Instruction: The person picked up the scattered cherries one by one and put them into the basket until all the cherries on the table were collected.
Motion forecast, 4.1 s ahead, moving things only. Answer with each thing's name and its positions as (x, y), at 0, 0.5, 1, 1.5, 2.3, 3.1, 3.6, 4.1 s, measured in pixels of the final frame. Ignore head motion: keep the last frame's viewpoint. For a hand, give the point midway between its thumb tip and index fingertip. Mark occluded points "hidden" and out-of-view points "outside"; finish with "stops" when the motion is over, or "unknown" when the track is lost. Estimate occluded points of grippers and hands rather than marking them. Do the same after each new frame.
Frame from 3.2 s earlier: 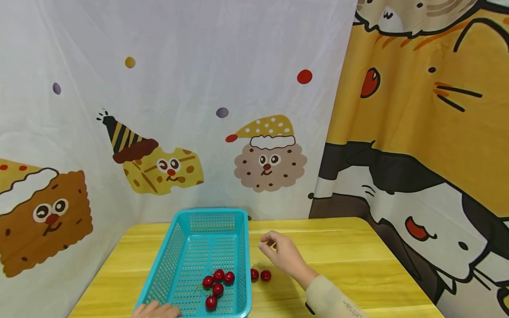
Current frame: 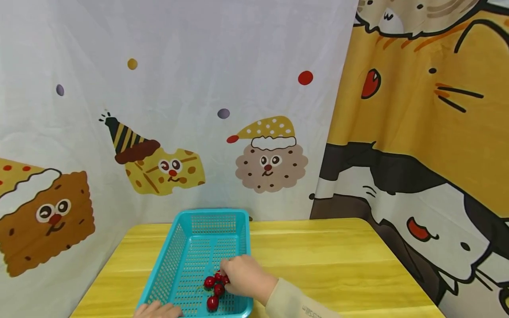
dark red cherry: (226, 280) (228, 283) (230, 286) stops
dark red cherry: (255, 275) (255, 275) (255, 275) (255, 275) hidden hidden (260, 242) (213, 271)
right hand: (226, 282) (228, 290) (221, 287) (262, 253) (252, 272) (255, 274) (258, 247) (211, 274)

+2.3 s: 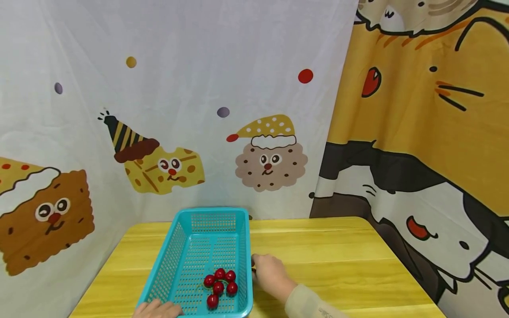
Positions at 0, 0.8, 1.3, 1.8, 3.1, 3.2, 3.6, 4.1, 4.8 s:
dark red cherry: hidden hidden (260, 241) (212, 270) (205, 291) stops
right hand: (251, 271) (254, 273) (257, 246) (210, 273) (203, 297) (203, 298) (203, 297) (203, 297) (199, 293)

